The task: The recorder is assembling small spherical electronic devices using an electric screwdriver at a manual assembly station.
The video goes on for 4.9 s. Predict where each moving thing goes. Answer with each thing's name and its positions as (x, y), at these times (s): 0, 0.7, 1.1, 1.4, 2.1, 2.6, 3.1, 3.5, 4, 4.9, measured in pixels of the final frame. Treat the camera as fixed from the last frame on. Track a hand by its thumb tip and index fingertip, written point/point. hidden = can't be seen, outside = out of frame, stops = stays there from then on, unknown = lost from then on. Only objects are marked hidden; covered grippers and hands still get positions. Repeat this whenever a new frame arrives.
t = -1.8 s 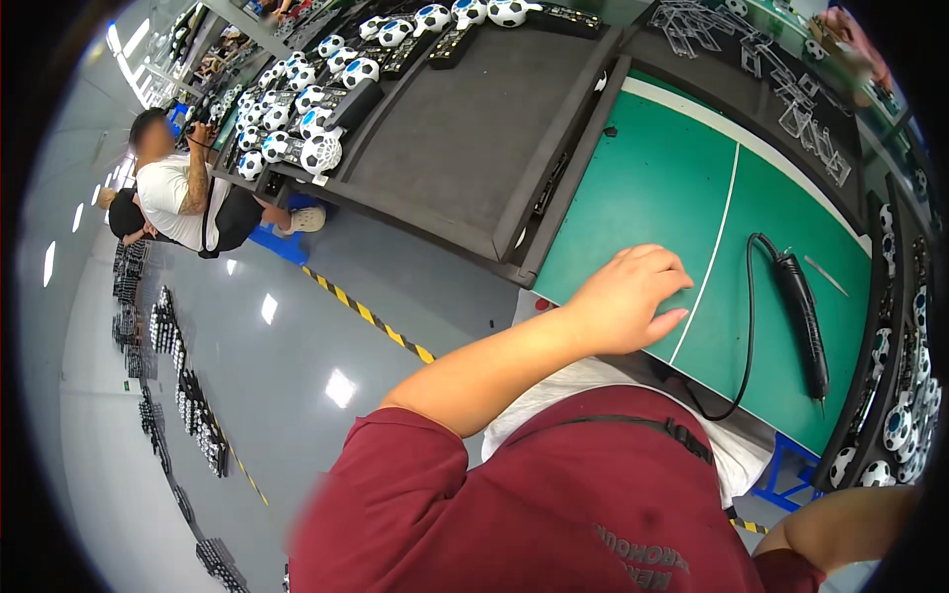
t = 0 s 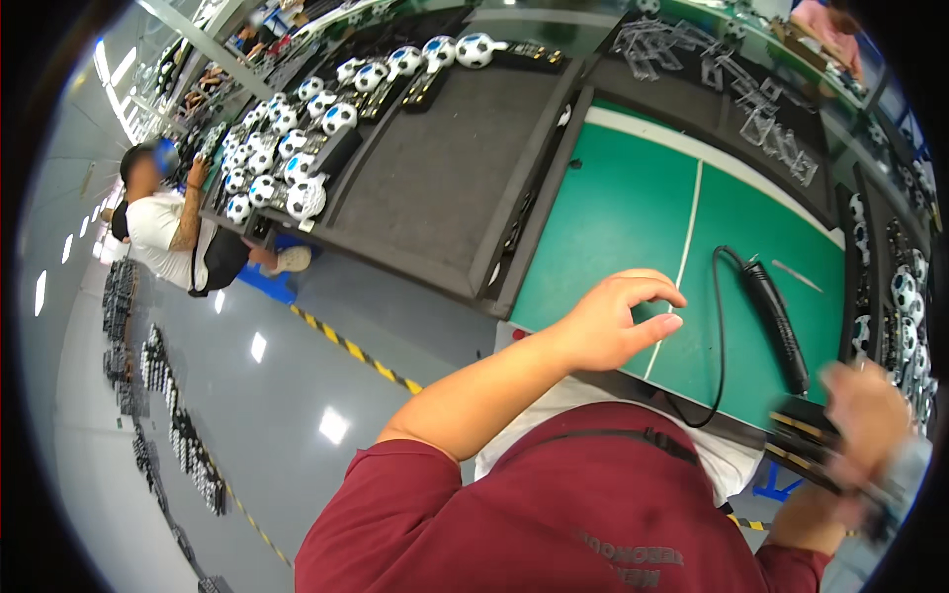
soccer-ball handheld fan with black handle: (823, 452) (711, 211) (703, 197) (702, 189) (696, 178) (684, 179) (682, 182) (690, 189) (707, 201) (721, 216)
clear plastic cover: hidden hidden (772, 129) (776, 133) (725, 229) (723, 213) (698, 211) (707, 225) (713, 236) (723, 258)
left hand: (681, 339)/(687, 310) (703, 176)/(726, 212) (697, 171)/(719, 191) (702, 172)/(721, 179) (704, 175)/(708, 160) (696, 180)/(696, 155) (705, 209)/(696, 158) (701, 195)/(701, 167) (719, 201)/(726, 189) (724, 201)/(739, 209)
right hand: (825, 509)/(843, 464) (763, 138)/(779, 133) (764, 152)/(781, 161) (777, 155)/(793, 168) (745, 248)/(741, 246) (719, 273)/(736, 232) (701, 273)/(719, 227) (709, 275)/(723, 234) (716, 277)/(718, 255) (723, 277)/(715, 250)

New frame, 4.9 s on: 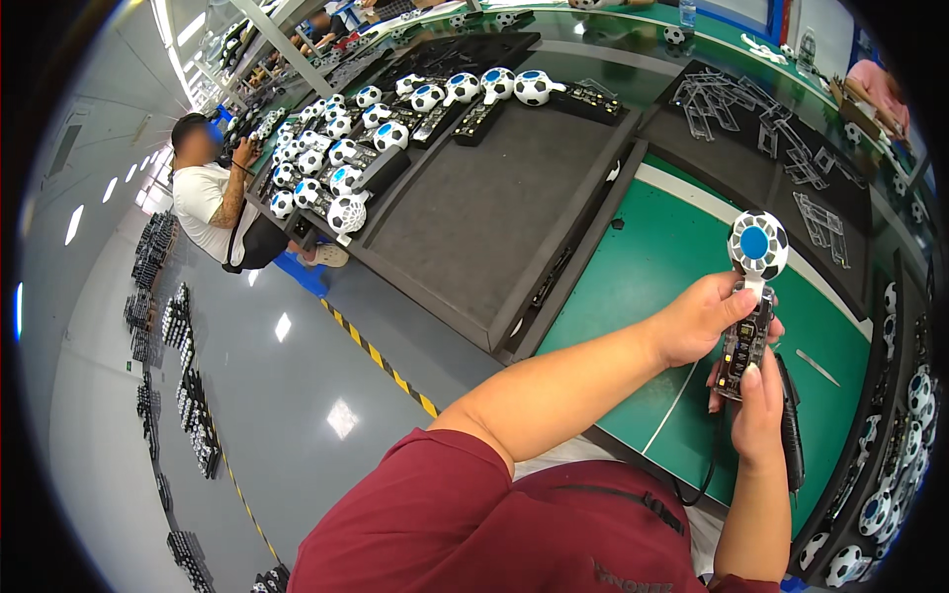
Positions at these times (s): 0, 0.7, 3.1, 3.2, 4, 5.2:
soccer-ball handheld fan with black handle: (749, 304) (729, 316) (768, 372) (761, 360) (693, 325) (669, 412)
clear plastic cover: (743, 347) (728, 356) (725, 403) (722, 400) hidden hidden
left hand: (755, 293)/(768, 297) (740, 287)/(763, 282) (751, 345)/(770, 354) (744, 345)/(767, 349) (709, 365)/(723, 275) (696, 440)/(717, 393)
right hand: (739, 367)/(736, 334) (713, 394)/(726, 342) (756, 360)/(760, 340) (744, 352)/(750, 330) (813, 376)/(814, 365) (794, 353)/(760, 382)

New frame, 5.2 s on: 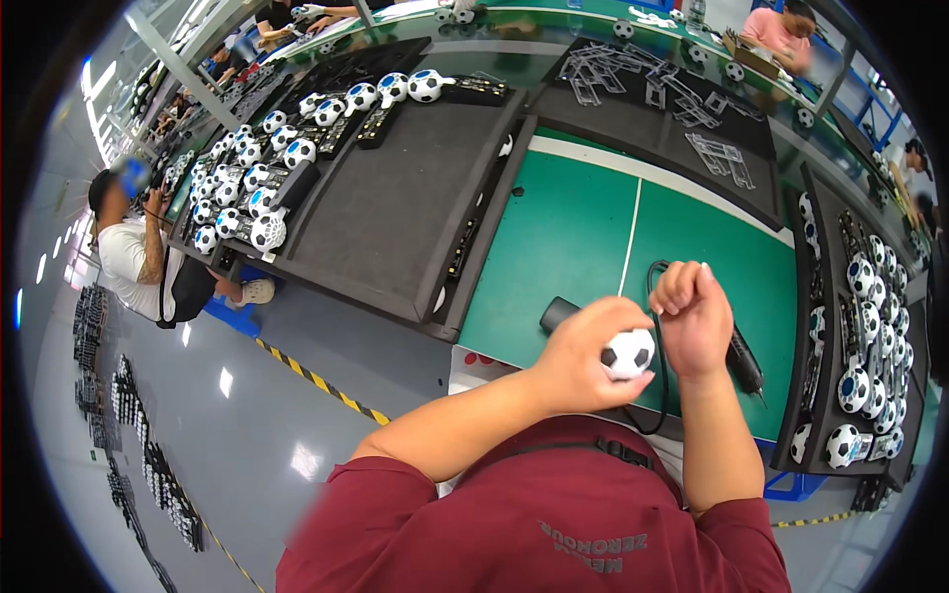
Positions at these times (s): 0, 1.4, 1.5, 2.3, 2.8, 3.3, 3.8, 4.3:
soccer-ball handheld fan with black handle: (605, 344) (575, 295) (576, 296) (595, 308) (572, 283) (583, 292) (595, 301) (599, 303)
thin metal tweezers: hidden (659, 311) (660, 312) (669, 327) (674, 337) hidden hidden hidden
left hand: (639, 365)/(646, 314) (579, 294)/(571, 246) (583, 296)/(574, 248) (605, 314)/(607, 274) (571, 272)/(568, 235) unknown
right hand: (710, 262)/(685, 296) (716, 267)/(693, 306) (716, 269)/(693, 308) (688, 297)/(672, 327) (723, 282)/(697, 321) unknown

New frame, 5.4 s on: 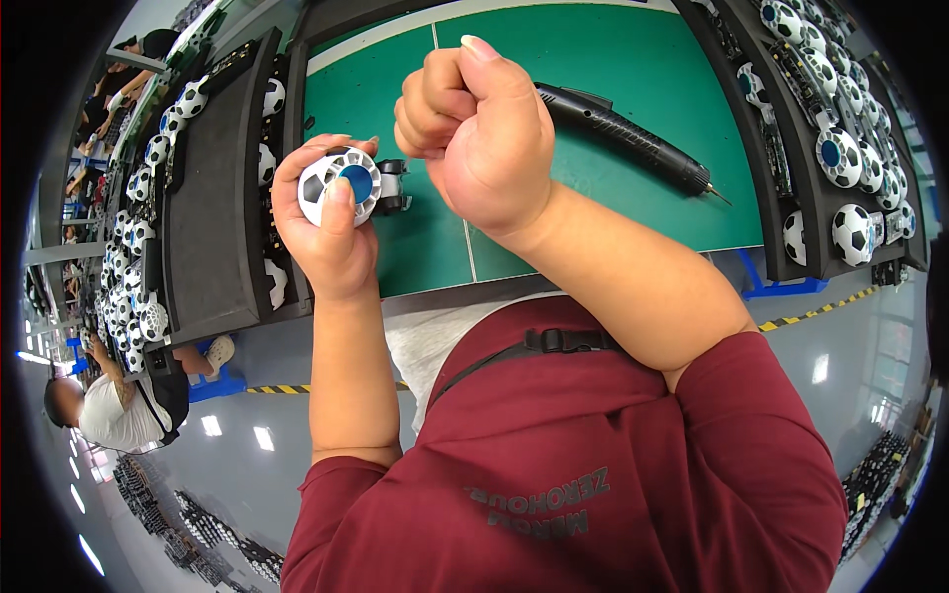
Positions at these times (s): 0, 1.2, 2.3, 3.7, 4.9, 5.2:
soccer-ball handheld fan with black handle: (360, 187) (299, 186) (367, 197) (556, 146) (553, 157) (551, 155)
clear plastic cover: (397, 187) (412, 83) stops
black corded electric screwdriver: (623, 135) (623, 135) (623, 135) outside outside outside
left hand: (347, 184)/(319, 150) (286, 184)/(260, 150) (267, 177)/(291, 110) (519, 186)/(509, 141) (523, 185)/(518, 141) (525, 184)/(519, 143)
right hand: (471, 46)/(467, 123) (501, 36)/(507, 103) (440, 228)/(449, 232) unknown

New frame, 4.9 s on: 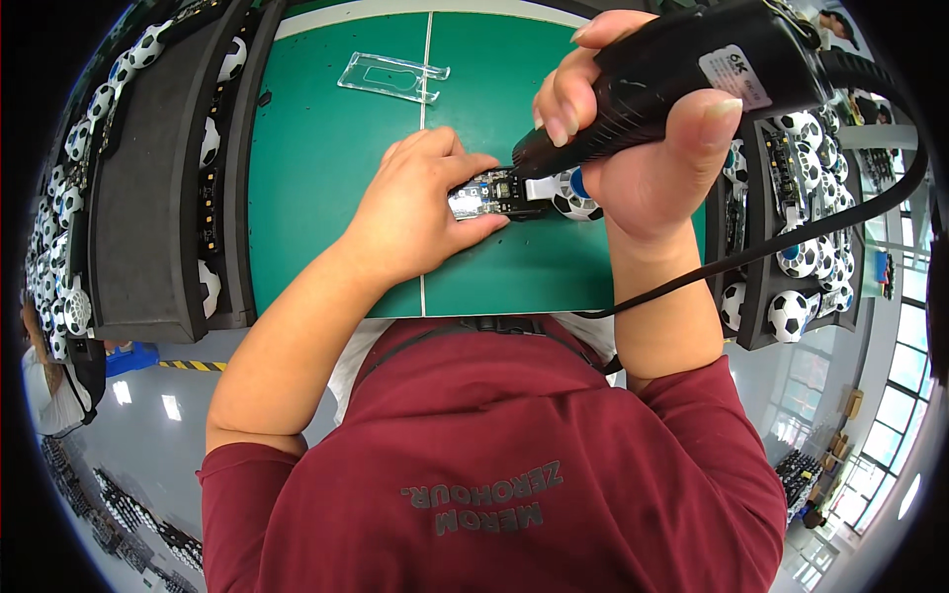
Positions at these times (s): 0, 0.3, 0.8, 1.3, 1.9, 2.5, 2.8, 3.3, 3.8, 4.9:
black corded electric screwdriver: (667, 82) (652, 73) (676, 96) (701, 131) (686, 164) (602, 95) (500, 70) (477, 70) (533, 115) (559, 141)
left hand: (483, 215)/(489, 169) (486, 215)/(489, 171) (481, 214)/(485, 168) (477, 209)/(481, 160) (474, 214)/(478, 171) (434, 221)/(426, 173) (438, 221)/(428, 175) (436, 219)/(429, 178) (437, 218)/(435, 173) (433, 215)/(433, 170)
right hand: (731, 117)/(553, 27) (698, 87)/(536, 30) (748, 139)/(565, 36) (835, 176)/(635, 38) (795, 245)/(573, 96) (782, 129)/(467, 31) (539, 72)/(375, 38) (531, 60)/(381, 35) (545, 154)/(393, 74) (426, 96)/(420, 78)

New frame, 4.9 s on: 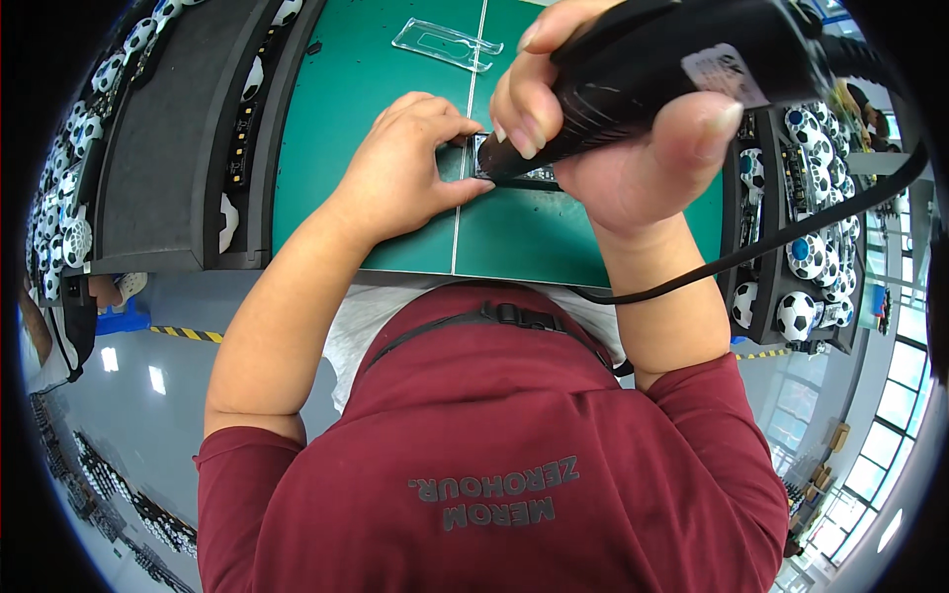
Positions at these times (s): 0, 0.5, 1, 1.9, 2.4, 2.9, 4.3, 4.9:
soccer-ball handheld fan with black handle: (543, 173) (540, 179) (552, 167) (543, 103) (528, 54) (644, 64) (564, 40) (467, 7)
black corded electric screwdriver: (652, 77) (638, 85) (650, 72) (724, 152) (680, 143) (671, 183) stops
left hand: (469, 181)/(475, 137) (473, 181)/(477, 139) (471, 176)/(475, 135) (486, 73)/(474, 102) (476, 13)/(475, 59) (580, 50)/(607, 76) (549, 48)/(579, 43) (515, 35)/(530, 11)
right hand: (568, 13)/(508, 29) (508, 18)/(497, 46) outside/(548, 24) (717, 85)/(699, 118) (660, 135)/(681, 157) (683, 29)/outside (552, 93)/(599, 11) (550, 72)/(589, 5)

